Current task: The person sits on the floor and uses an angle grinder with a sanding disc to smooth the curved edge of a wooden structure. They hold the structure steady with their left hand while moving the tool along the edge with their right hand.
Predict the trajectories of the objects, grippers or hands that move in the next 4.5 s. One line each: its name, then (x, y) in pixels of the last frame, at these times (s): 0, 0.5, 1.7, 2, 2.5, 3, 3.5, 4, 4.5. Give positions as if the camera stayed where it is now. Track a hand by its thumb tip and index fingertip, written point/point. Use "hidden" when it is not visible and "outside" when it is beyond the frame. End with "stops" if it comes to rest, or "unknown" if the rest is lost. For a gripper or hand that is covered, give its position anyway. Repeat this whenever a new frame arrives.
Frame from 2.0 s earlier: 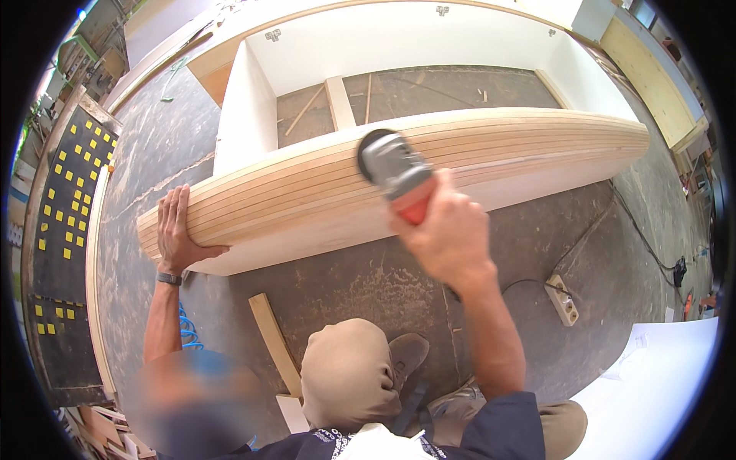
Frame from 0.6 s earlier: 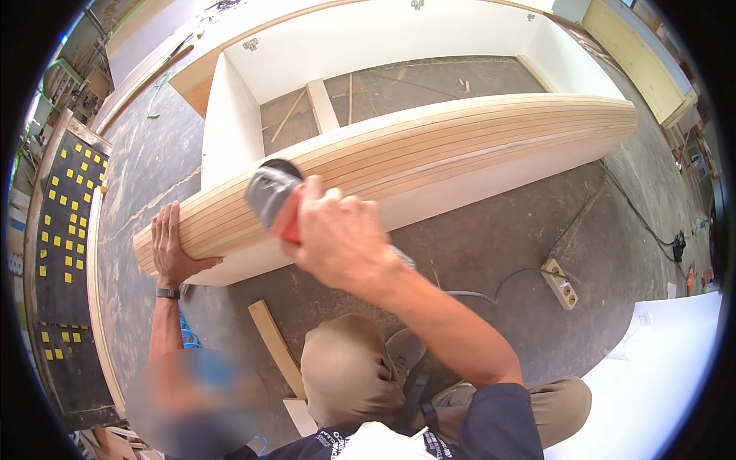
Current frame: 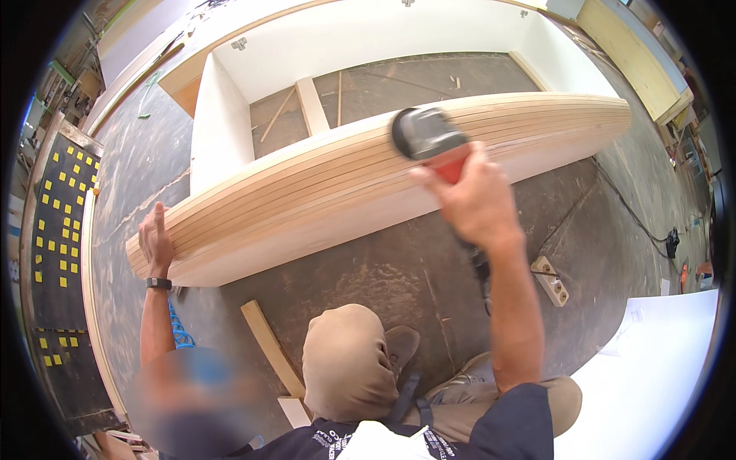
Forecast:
red and grey angle grinder: (446, 164) (351, 202) (404, 188) (435, 178) (240, 244) (411, 182) (268, 224) (451, 162) (233, 240)
left hand: (160, 211)/(163, 213) (163, 223)/(167, 228) (149, 213)/(154, 220) (148, 214)/(157, 227) (146, 219)/(155, 231) stops
right hand: (413, 175)/(459, 163) (331, 212)/(375, 171) (368, 181)/(425, 153) (397, 167)/(453, 147) (226, 253)/(260, 196) (371, 174)/(428, 147) (249, 232)/(291, 175) (415, 149)/(467, 131) (221, 252)/(251, 192)

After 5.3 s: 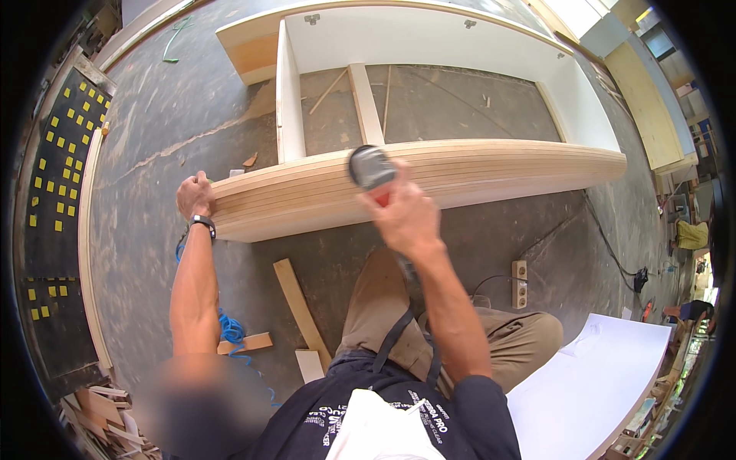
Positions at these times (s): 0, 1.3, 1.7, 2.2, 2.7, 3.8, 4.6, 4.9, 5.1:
red and grey angle grinder: (382, 191) (326, 194) (458, 171) (355, 180) (464, 167) (462, 162) (501, 162) (437, 159) (348, 166)
right hand: (363, 197)/(398, 167) (315, 203)/(350, 161) (433, 169)/(470, 158) (341, 192)/(376, 161) (437, 162)/(471, 151) (439, 160)/(478, 145) (479, 152)/(511, 146) (415, 160)/(451, 143) (330, 176)/(363, 146)

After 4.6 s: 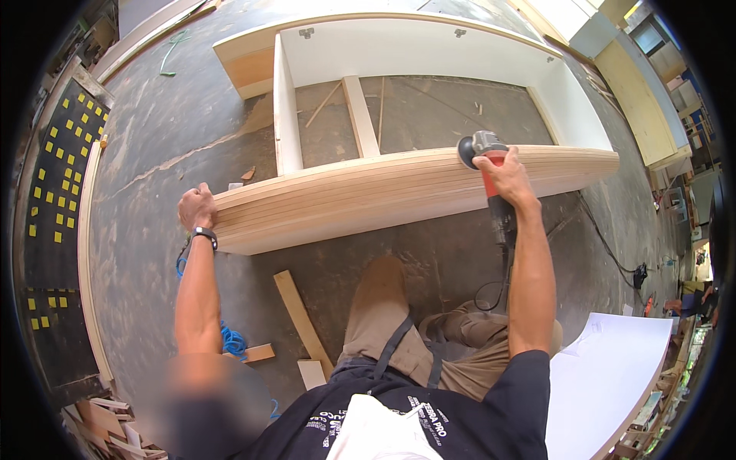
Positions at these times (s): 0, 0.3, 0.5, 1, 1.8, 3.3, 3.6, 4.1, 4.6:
red and grey angle grinder: (492, 167) (430, 167) (343, 177) (401, 167) (311, 176) (366, 177) (476, 167) (375, 175) (343, 186)
right hand: (470, 159)/(502, 151) (408, 169)/(442, 151) (326, 188)/(357, 157) (382, 171)/(420, 153) (301, 184)/(337, 148) (347, 182)/(392, 148) (459, 159)/(497, 147) (357, 182)/(401, 150) (327, 196)/(369, 158)

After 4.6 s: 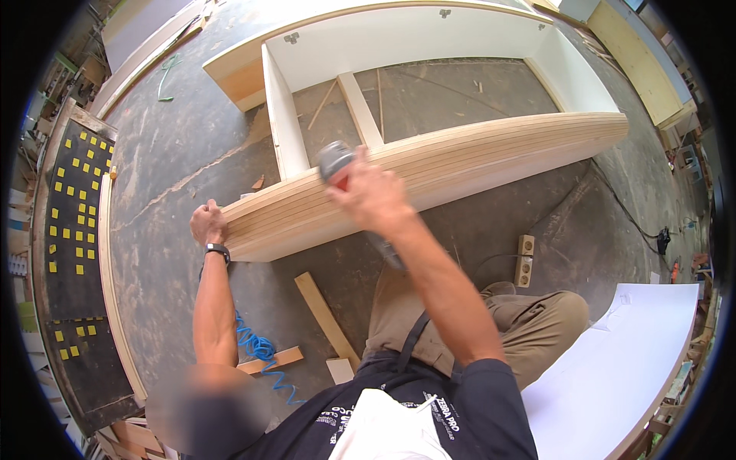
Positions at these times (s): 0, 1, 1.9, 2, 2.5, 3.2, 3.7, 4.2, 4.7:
red and grey angle grinder: (346, 182) (291, 214) (395, 181) (343, 198) (391, 184) (423, 179) (329, 221) (497, 169) (372, 211)
right hand: (331, 194)/(369, 151) (284, 230)/(306, 191) (375, 189)/(412, 164) (330, 212)/(363, 179) (372, 191)/(408, 163) (402, 182)/(440, 165) (319, 232)/(345, 192) (481, 158)/(510, 155) (354, 218)/(389, 183)

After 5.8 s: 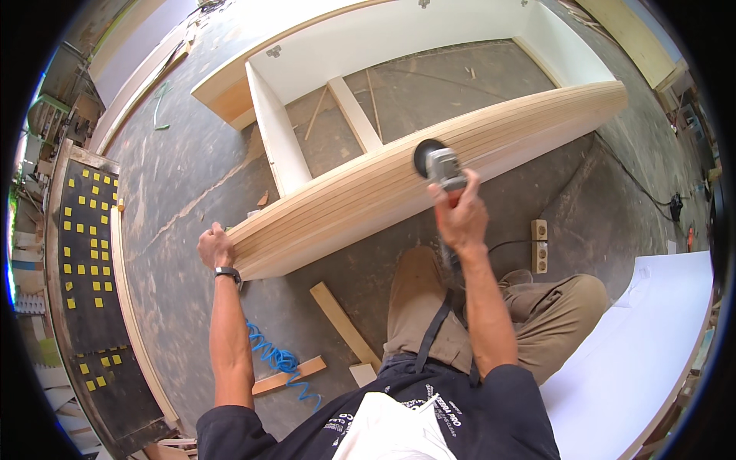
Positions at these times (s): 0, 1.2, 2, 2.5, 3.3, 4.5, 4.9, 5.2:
red and grey angle grinder: (452, 193) (390, 236) (440, 215) (373, 244) (401, 223) (443, 211) (351, 241) (434, 214)
right hand: (428, 188)/(462, 171) (366, 238)/(400, 208) (417, 212)/(449, 193) (361, 245)/(385, 212) (383, 224)/(416, 197) (416, 211)/(448, 191) (344, 247)/(370, 212) (406, 215)/(438, 190)

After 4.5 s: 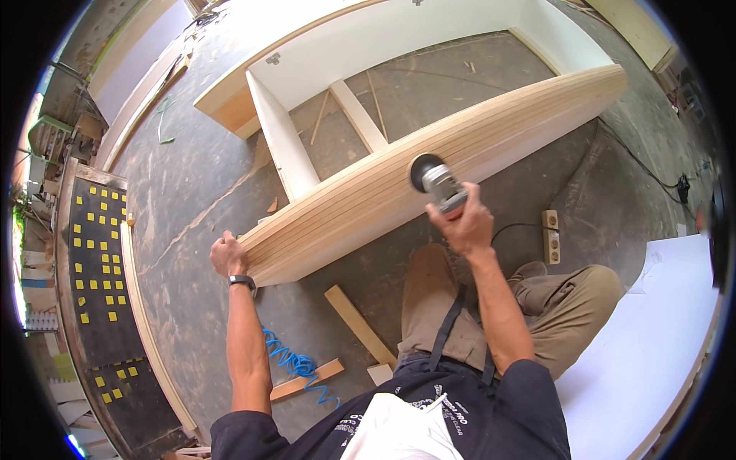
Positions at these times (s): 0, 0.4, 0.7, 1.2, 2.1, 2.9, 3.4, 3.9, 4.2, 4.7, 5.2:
red and grey angle grinder: (453, 207) (363, 243) (444, 210) (413, 213) (366, 232) (336, 241) (508, 153) (382, 200) (377, 189) (487, 144) (521, 133)
right hand: (426, 209)/(456, 187) (356, 249)/(381, 213) (416, 213)/(446, 187) (394, 213)/(426, 192) (353, 240)/(384, 207) (328, 252)/(356, 215) (487, 143)/(515, 143) (366, 214)/(399, 183) (363, 202)/(395, 176) (461, 144)/(495, 137) (494, 126)/(524, 123)

